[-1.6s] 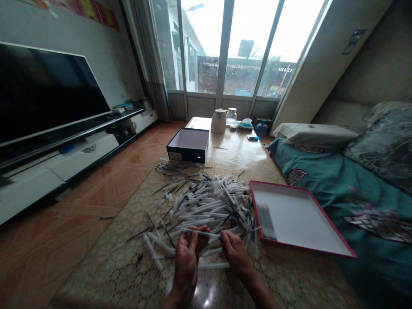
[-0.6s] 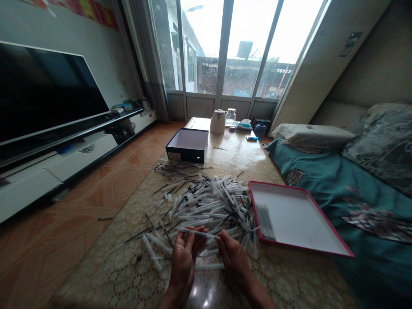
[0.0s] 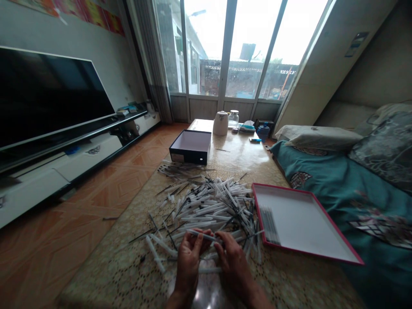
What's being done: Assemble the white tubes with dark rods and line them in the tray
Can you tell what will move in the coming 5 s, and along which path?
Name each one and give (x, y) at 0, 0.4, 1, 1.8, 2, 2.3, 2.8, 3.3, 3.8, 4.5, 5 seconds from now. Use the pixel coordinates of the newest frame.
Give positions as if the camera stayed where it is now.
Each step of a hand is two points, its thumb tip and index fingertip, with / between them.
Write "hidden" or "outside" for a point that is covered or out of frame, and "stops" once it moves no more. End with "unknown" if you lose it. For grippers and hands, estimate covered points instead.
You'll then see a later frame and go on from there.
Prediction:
white pen tube: (204, 236) (218, 226) (221, 229) (189, 260) (199, 249) (213, 232) (207, 238) (206, 238) (210, 238) (270, 207) (275, 222)
thin dark ink rod: hidden hidden (183, 271) (200, 260) stops
left hand: (204, 234)/(202, 234) (175, 200)/(178, 200) (182, 197)/(181, 196) (188, 197)/(188, 195) (183, 202)/(179, 197) (188, 225)/(187, 222) (197, 229)/(199, 231) (197, 228)/(198, 231) (202, 229)/(203, 233) (202, 240)/(201, 236) (202, 246)/(204, 241)
right hand: (218, 242)/(214, 238) (229, 238)/(223, 236) (226, 243)/(224, 243) (201, 272)/(197, 276) unknown

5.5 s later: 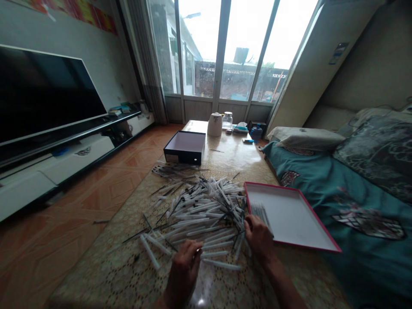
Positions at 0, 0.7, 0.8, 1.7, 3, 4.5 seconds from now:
white pen tube: (222, 264) (220, 248) (212, 243) (186, 226) (196, 237) (191, 239)
thin dark ink rod: hidden hidden hidden (233, 221) (213, 237) hidden
left hand: (201, 252)/(206, 249) (208, 248)/(210, 253) (206, 243)/(208, 246) (187, 230)/(191, 226) (196, 238)/(195, 233) (191, 240)/(190, 235)
right hand: (248, 221)/(245, 222) (252, 229)/(246, 229) (252, 228)/(246, 229) (242, 223)/(239, 223) (213, 240)/(214, 231) (229, 220)/(226, 219)

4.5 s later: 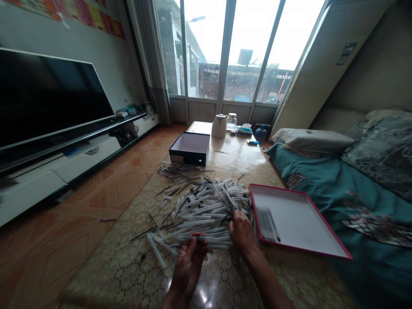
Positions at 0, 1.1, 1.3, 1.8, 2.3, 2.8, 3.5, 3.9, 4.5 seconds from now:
white pen tube: (196, 239) (202, 239) (205, 239) (205, 239) (205, 229) (206, 227) stops
left hand: (196, 240)/(196, 235) (201, 238)/(200, 235) (203, 240)/(203, 236) (203, 239)/(203, 236) (204, 230)/(204, 228) (206, 226)/(206, 225) (205, 226)/(205, 225) (205, 227)/(206, 226) (211, 228)/(212, 226)
right hand: (235, 221)/(231, 220) (217, 240)/(217, 239) (220, 239)/(220, 247) (221, 239)/(220, 251) (224, 227)/(220, 241) (224, 224)/(219, 236) (222, 228)/(220, 241) (222, 228)/(221, 240) (220, 235)/(216, 224)

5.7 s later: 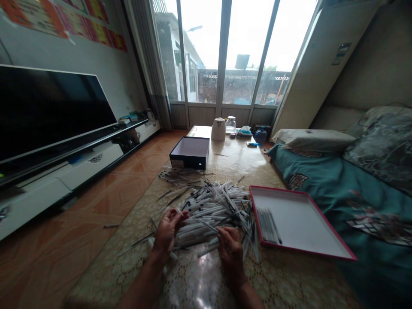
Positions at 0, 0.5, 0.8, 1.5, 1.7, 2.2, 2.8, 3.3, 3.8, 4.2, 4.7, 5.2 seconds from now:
white pen tube: (210, 227) (206, 230) (205, 232) (203, 239) (203, 239) (226, 214) (277, 224) (279, 226) stops
white pen tube: hidden hidden hidden hidden hidden (217, 254) (217, 254) (217, 254) (217, 254) (214, 260) (204, 236) (202, 243)
left hand: (182, 211)/(180, 211) (192, 219)/(189, 220) (197, 224)/(192, 224) (191, 232)/(192, 235) (192, 232)/(193, 235) (197, 233)/(194, 229) (201, 235)/(200, 232) (201, 237)/(202, 233) (204, 240)/(205, 236) (210, 260)/(212, 257) (205, 241)/(205, 242) (205, 241)/(203, 243)
right hand: (221, 237)/(216, 230) (218, 240)/(213, 237) (217, 241)/(213, 239) (211, 241)/(212, 246) (212, 241)/(213, 250) (237, 221)/(233, 223) (281, 224)/(280, 228) (265, 211)/(264, 206) (246, 222)/(244, 219) (231, 248)/(227, 245) (243, 229)/(241, 225) (237, 218)/(233, 215)

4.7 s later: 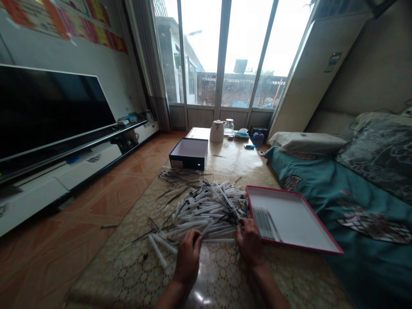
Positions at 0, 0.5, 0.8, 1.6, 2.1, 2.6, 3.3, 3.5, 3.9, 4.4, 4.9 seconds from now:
white pen tube: (203, 231) (201, 237) (200, 238) (196, 235) (187, 236) (189, 235) (202, 242) (202, 238) stops
left hand: (203, 237)/(204, 238) (204, 237)/(202, 239) (204, 237)/(201, 239) (199, 237)/(194, 236) (192, 237)/(187, 236) (191, 237)/(186, 235) (206, 243)/(202, 240) (197, 242)/(196, 237) (198, 243)/(195, 236) (199, 243)/(195, 236) (201, 240)/(195, 236)
right hand: (240, 226)/(237, 222) (234, 216)/(230, 213) (237, 215)/(232, 215) (235, 214)/(232, 215) (234, 239)/(230, 240) (231, 241)/(228, 243) (224, 234)/(217, 223) (234, 223)/(231, 220) (235, 221)/(233, 224) (232, 220)/(229, 222) (222, 238)/(221, 237)

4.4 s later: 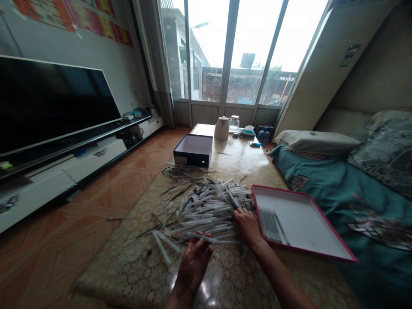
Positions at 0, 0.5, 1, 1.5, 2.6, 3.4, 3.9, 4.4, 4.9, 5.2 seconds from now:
left hand: (203, 242)/(199, 234) (206, 239)/(199, 235) (208, 240)/(202, 234) (207, 240)/(204, 236) (209, 240)/(206, 236) stops
right hand: (237, 220)/(234, 221) (227, 238)/(226, 237) (224, 243)/(223, 239) (222, 243)/(221, 240) (226, 241)/(223, 251) (226, 240)/(222, 251) (226, 240)/(221, 248) (225, 240)/(221, 249) stops

